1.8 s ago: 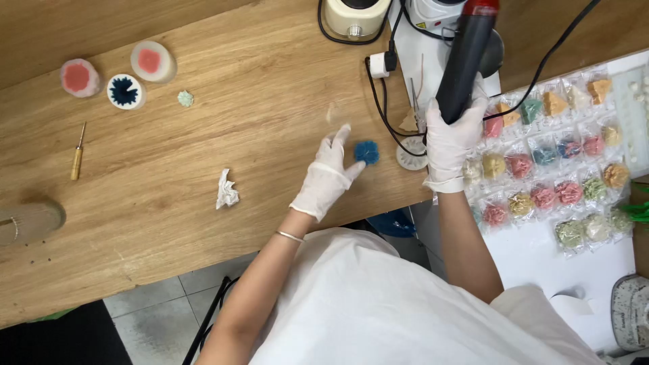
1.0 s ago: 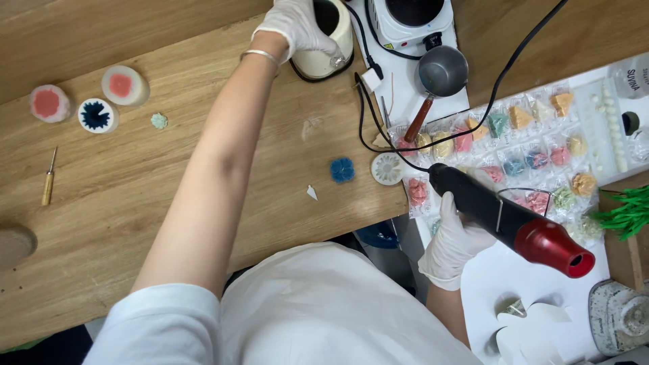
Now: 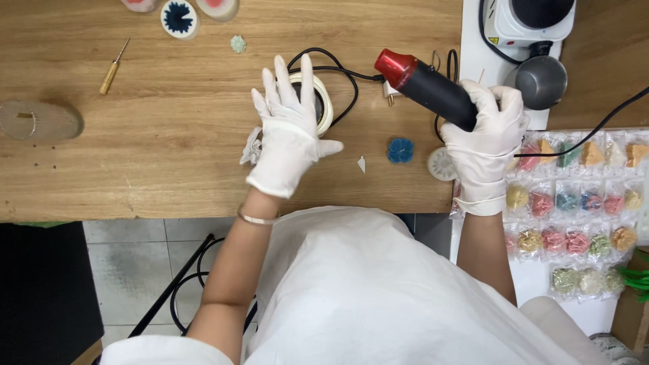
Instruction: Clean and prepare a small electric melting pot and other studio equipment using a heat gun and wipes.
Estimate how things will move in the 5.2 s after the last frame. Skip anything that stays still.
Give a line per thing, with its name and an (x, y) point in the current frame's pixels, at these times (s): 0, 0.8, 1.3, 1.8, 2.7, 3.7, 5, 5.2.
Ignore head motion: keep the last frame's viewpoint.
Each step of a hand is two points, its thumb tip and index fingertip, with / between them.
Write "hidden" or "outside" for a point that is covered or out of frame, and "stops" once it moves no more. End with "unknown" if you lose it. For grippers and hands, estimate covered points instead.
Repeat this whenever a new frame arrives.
black and red heat gun: (441, 95) (421, 141) (522, 165) (509, 167) (416, 80) (378, 81) (404, 84) (411, 84)
cream electric melting pot: (304, 104) (304, 104) (308, 92) (330, 64) (325, 135) (300, 131) stops
left hand: (343, 151)/(301, 58) (399, 183)/(373, 156) (328, 122)/(303, 38) (327, 68)/(301, 12) (347, 172)/(299, 101) (197, 170)/(187, 167) (207, 167)/(206, 167) (207, 167)/(207, 168)
right hand: (453, 127)/(461, 92) (468, 108)/(425, 104) (622, 174)/(564, 145) (603, 178)/(546, 150) (481, 56)/(428, 61) (398, 57)/(389, 50) (436, 64)/(433, 36) (447, 62)/(443, 38)

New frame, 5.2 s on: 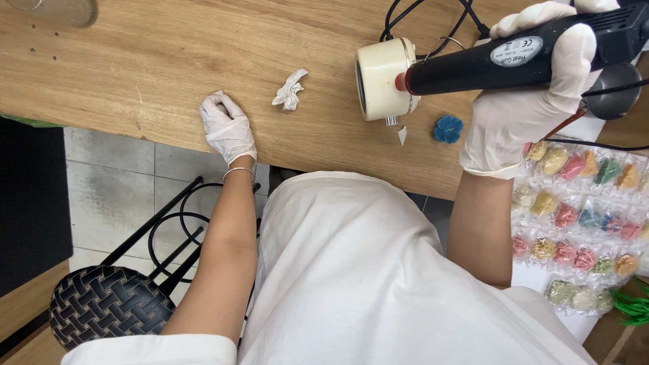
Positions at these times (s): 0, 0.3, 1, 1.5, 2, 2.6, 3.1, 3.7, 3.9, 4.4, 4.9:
black and red heat gun: (512, 58) (512, 58) (504, 45) (488, 36) (477, 29) (469, 27) (509, 30) (527, 44) (536, 52) (556, 67) (548, 54)
cream electric melting pot: (386, 80) (386, 80) (386, 80) (386, 80) (386, 80) (386, 80) (386, 80) (386, 80) (386, 80) (386, 80) (389, 61)
crumpled white wipe: (290, 91) (290, 91) (290, 91) (290, 91) (290, 91) (290, 91) (286, 79) (288, 91) (308, 83) (395, 74) (390, 29)
left hand: (224, 95)/(223, 96) (224, 94)/(224, 97) (224, 96)/(223, 97) (227, 97)/(224, 98) (225, 98)/(223, 98) (225, 93)/(221, 93) (288, 79)/(287, 82) (297, 101)/(291, 98) (316, 96)/(307, 92) (402, 82)/(401, 53) (397, 34)/(381, 22)
right hand: (575, 42)/(576, 11) (577, 44)/(576, 16) (567, 26)/(536, 15) (549, 11)/(512, 10) outside outside (561, 5)/(529, 4) (593, 25)/outside (605, 33)/(601, 1) (620, 50)/(611, 20) (641, 45)/(621, 16)

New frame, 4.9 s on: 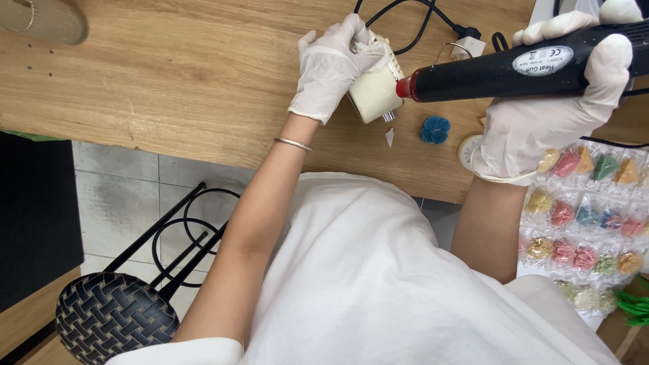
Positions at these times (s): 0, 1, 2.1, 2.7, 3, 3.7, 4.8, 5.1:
black and red heat gun: (527, 68) (528, 75) (529, 81) (504, 95) (518, 100) (527, 104) (555, 120) (549, 113)
cream electric melting pot: (373, 83) (373, 89) (370, 84) (370, 84) (377, 79) (383, 78) (398, 88) (398, 88)
crumpled white wipe: (371, 53) (361, 78) (329, 52) (366, 125) (371, 105) (347, 66) (314, 100) (342, 100)
left hand: (382, 52)/(365, 41) (364, 83)/(347, 74) (332, 53)/(320, 68) (369, 124)/(353, 113) (382, 109)/(363, 95) (364, 58)/(350, 63) (305, 96)/(307, 92) (348, 95)/(343, 83)
right hand: (615, 57)/(594, 29) (615, 72)/(598, 41) (592, 101)/(578, 72) (568, 85)/(564, 59) (590, 95)/(578, 67) (598, 102)/(590, 77) outside (632, 125)/(628, 93)

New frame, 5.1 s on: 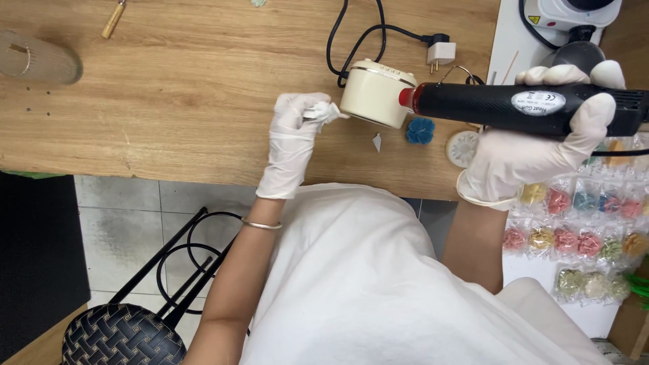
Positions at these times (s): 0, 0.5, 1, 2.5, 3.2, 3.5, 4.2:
black and red heat gun: (525, 106) (565, 165) (554, 146) (548, 170) (453, 92) (411, 62) (336, 31)
cream electric melting pot: (377, 93) (396, 99) (381, 89) (368, 87) (343, 85) (345, 70) (353, 76)
crumpled white wipe: (323, 113) (385, 85) (378, 116) (380, 138) (314, 115) (301, 120) (292, 142)
left hand: (328, 108)/(322, 96) (413, 125)/(390, 79) (395, 124)/(391, 98) (380, 131)/(351, 53) (327, 101)/(305, 42) (308, 94)/(301, 58) (312, 129)/(257, 57)
right hand: (606, 112)/(600, 80) (629, 173)/(613, 159) outside/(644, 148) (646, 193)/(622, 165) (519, 85)/(515, 54) (473, 39)/(474, 16) outside

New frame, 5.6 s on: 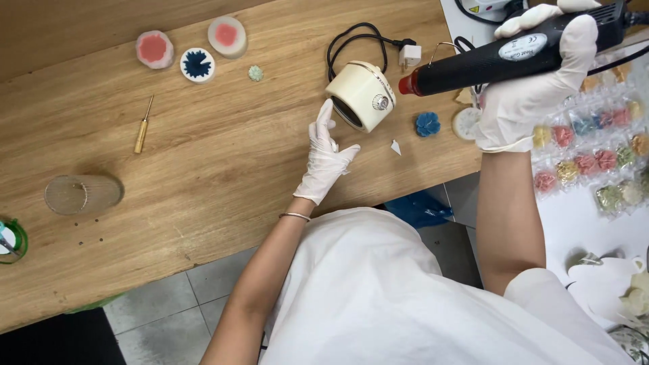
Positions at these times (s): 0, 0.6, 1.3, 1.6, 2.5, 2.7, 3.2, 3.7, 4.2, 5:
black and red heat gun: (512, 55) (501, 42) (509, 43) (531, 62) (548, 50) (558, 75) (574, 84) (542, 83) (552, 86) (552, 105)
cream electric melting pot: (361, 96) (361, 96) (361, 96) (361, 96) (362, 87) (367, 94) (370, 99) (381, 95) (385, 84) (366, 79)
crumpled white wipe: hidden (344, 160) (373, 149) (378, 143) (404, 96) (408, 98) (398, 108) (412, 92) (418, 63) (419, 68)
left hand: (356, 150)/(328, 101) (344, 161)/(319, 134) (369, 142)/(366, 124) (372, 144)/(366, 133) (397, 97)/(408, 71) (399, 98)/(408, 77) (398, 110)/(397, 79) (411, 102)/(426, 61) (428, 67)/(423, 47) (424, 72)/(399, 35)
right hand: (584, 25)/(558, 13) (547, 11)/(541, 2) (558, 14)/(547, 6) (575, 39)/(572, 17) (622, 28)/(608, 7) outside/(622, 42) outside/(635, 53) (640, 45)/(600, 47) outside/(615, 51) outside/(620, 80)

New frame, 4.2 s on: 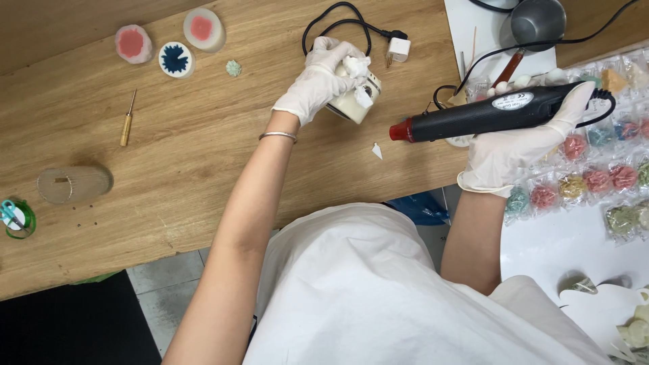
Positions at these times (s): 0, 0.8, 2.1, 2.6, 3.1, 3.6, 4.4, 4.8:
black and red heat gun: (492, 114) (490, 134) (481, 136) (475, 138) (414, 121) (385, 101) (373, 91) (373, 91)
cream electric melting pot: (351, 89) (329, 82) (335, 114) (339, 102) (338, 93) (338, 93) (338, 93) (339, 85)
crumpled white wipe: (358, 77) (365, 81) (328, 121) (311, 143) (296, 164) (293, 176) (379, 156) (397, 165)
left hand: (367, 83)/(364, 60) (367, 86)/(347, 43) (334, 126)/(324, 107) (313, 136)/(305, 133) (287, 159)/(278, 156) (293, 181)/(286, 174) (360, 173)/(347, 114) (356, 128)/(369, 47)
right hand: (593, 91)/(553, 83) (596, 119)/(556, 116) (588, 118)/(550, 117) (581, 123)/(543, 117) (474, 61)/(446, 81) (390, 55)/(406, 62) (384, 157)/(387, 144) (398, 163)/(406, 152)

